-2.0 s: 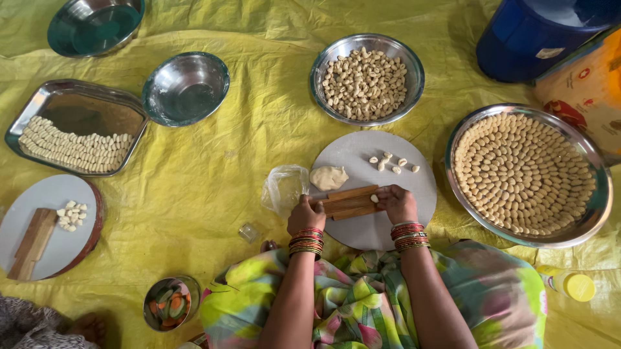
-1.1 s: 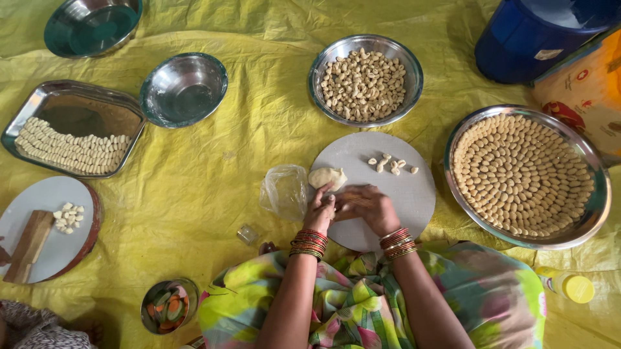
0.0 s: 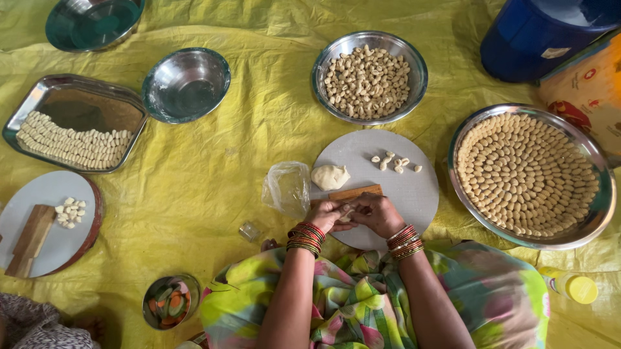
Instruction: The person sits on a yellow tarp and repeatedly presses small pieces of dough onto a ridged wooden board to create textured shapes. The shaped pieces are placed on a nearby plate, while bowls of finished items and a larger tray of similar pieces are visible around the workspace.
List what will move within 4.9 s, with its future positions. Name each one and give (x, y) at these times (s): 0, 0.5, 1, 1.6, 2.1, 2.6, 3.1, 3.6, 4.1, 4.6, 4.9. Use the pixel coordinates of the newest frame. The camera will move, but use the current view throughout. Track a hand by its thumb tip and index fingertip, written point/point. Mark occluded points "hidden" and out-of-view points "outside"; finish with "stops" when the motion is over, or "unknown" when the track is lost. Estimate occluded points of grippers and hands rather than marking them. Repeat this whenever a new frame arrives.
small dough piece: (346, 209) (337, 212) (357, 200) (384, 184) (380, 185) (377, 186) (352, 199) (358, 197) (368, 196) (379, 196) (381, 183)
left hand: (347, 205)/(354, 208) (339, 209)/(342, 210) (322, 191)/(327, 195) (315, 220)/(312, 199) (324, 222)/(316, 201) (330, 195)/(324, 200) (329, 194)/(321, 202) (329, 193)/(322, 201) (328, 193)/(321, 201) (320, 199)/(311, 199) (318, 202)/(310, 195)
right hand: (352, 217)/(349, 206) (377, 184)/(380, 179) (386, 189)/(380, 182) (384, 183)/(383, 183) (381, 186)/(380, 185) (381, 186)/(376, 184) (351, 201)/(352, 197) (360, 198)/(363, 194) (373, 196)/(374, 193) (389, 190)/(382, 189) (378, 193)/(385, 189)

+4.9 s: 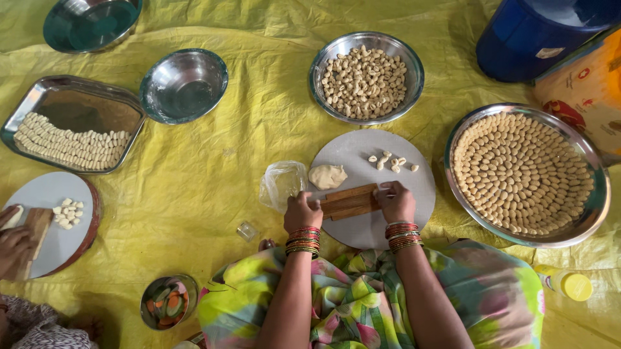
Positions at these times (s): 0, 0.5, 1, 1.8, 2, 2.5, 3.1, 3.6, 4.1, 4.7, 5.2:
small dough piece: (379, 181) (382, 160) stops
small dough piece: hidden hidden (342, 211) (330, 210) (327, 210) (379, 181) (370, 188) (376, 183) (360, 193) (346, 198) (356, 197)
left hand: (316, 201)/(309, 194) (335, 198)/(334, 182) (342, 202)/(349, 203) (339, 211)/(342, 209) (325, 205)/(335, 200) (326, 188)/(331, 196) (317, 217)/(309, 198) (331, 218)/(311, 193) (324, 193)/(320, 197) stops
right hand: (377, 192)/(384, 187) (342, 213)/(337, 196) (348, 212)/(345, 203) (370, 187)/(373, 178) (377, 186)/(378, 181) (380, 183)/(379, 179) (370, 186)/(370, 184) (377, 181)/(373, 183) (364, 193)/(364, 189) (349, 199)/(351, 196) (361, 197)/(361, 193)

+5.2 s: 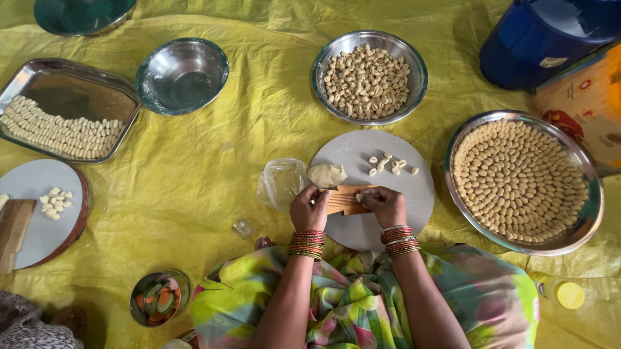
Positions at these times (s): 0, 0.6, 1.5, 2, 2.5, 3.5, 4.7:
small dough piece: (359, 197) (369, 196) (388, 167) stops
small dough piece: hidden hidden hidden (336, 213) (340, 209) (349, 203) (381, 183)
left hand: (328, 191)/(323, 195) (326, 192)/(320, 199) (327, 197)/(326, 187) (336, 195)/(339, 183) (341, 203)/(345, 211) (346, 207)/(347, 207) (333, 193)/(328, 196)
right hand: (364, 198)/(364, 194) (376, 197)/(376, 194) (390, 183)/(400, 170) (344, 213)/(341, 196) (342, 218)/(344, 207) (354, 205)/(360, 195) (382, 185)/(374, 187)

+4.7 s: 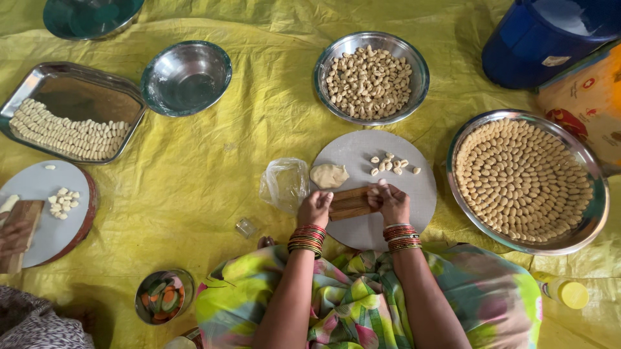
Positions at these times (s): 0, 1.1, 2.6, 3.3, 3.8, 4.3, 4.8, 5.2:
small dough piece: (381, 182) (378, 188) (345, 205) (353, 203) (361, 201) (377, 198) (388, 172) (388, 172)
left hand: (333, 192)/(328, 196) (326, 189)/(317, 197) (325, 192)/(321, 191) (326, 193)/(321, 191) (326, 193)/(321, 191) (324, 191)/(316, 190) (325, 208)/(305, 196) (329, 184)/(325, 184)
right hand: (382, 185)/(374, 186) (378, 187)/(372, 186) (346, 206)/(349, 202) (358, 204)/(358, 199) (366, 202)/(367, 199) (382, 198)/(375, 195) (390, 192)/(397, 172) (337, 217)/(335, 198)

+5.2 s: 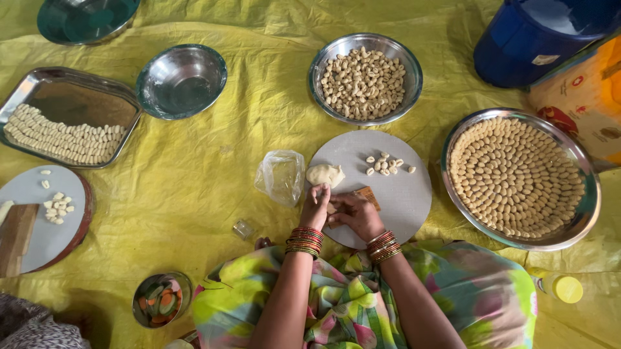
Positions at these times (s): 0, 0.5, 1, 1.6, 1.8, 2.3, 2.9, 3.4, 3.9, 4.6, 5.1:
ridged wooden board: (353, 201) (353, 201) (353, 201) (353, 201) (353, 201) (353, 201) (353, 201) (353, 201) (351, 208) (344, 210) (344, 210)
small dough piece: hidden (339, 203) (343, 205) (348, 203) (349, 202) (346, 204) (364, 187) stops
left hand: (328, 186)/(324, 185) (336, 199)/(339, 199) (337, 205)/(338, 204) (339, 205)/(338, 203) (340, 207)/(343, 203) (341, 204)/(345, 204) (335, 206)/(335, 189) (339, 207)/(341, 196) (342, 200)/(338, 207) (319, 205)/(299, 199) (322, 213)/(296, 204)
right hand: (335, 218)/(333, 199) (343, 211)/(340, 193) (341, 212)/(342, 200) (352, 204)/(354, 195) (353, 201)/(357, 191) (364, 193)/(365, 186) stops

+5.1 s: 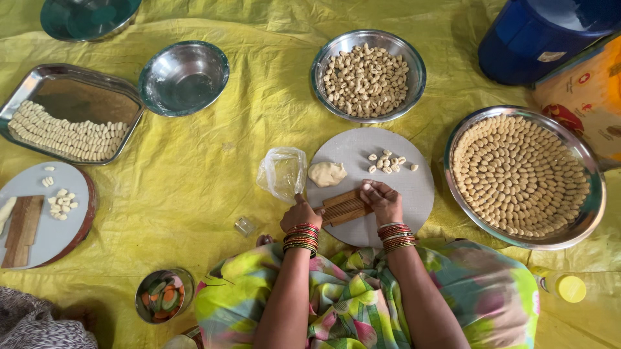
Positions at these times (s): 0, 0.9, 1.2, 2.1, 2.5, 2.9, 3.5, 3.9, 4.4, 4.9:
ridged wooden board: (344, 207) (347, 197) (345, 197) (346, 196) (346, 196) (347, 197) (346, 203) (355, 196) (355, 196) (345, 202)
small dough piece: (367, 187) (374, 183) (360, 191) (356, 195) (362, 196) (366, 195) (372, 182) (376, 173) stops
left hand: (323, 210)/(297, 201) (331, 188)/(323, 189) (334, 187)/(328, 184) (333, 187)/(324, 175) (332, 188)/(325, 175) (330, 189)/(320, 177) (315, 205)/(304, 195) (330, 181)/(330, 179) (319, 178)/(331, 175) (320, 204)/(297, 194)
right hand: (367, 186)/(365, 183) (375, 183)/(374, 181) (364, 191)/(362, 188) (360, 196)/(360, 191) (367, 194)/(367, 192) (375, 195)/(373, 193) (370, 188)/(374, 184) (344, 207)/(341, 192) (333, 213)/(333, 204) (378, 181)/(370, 181)

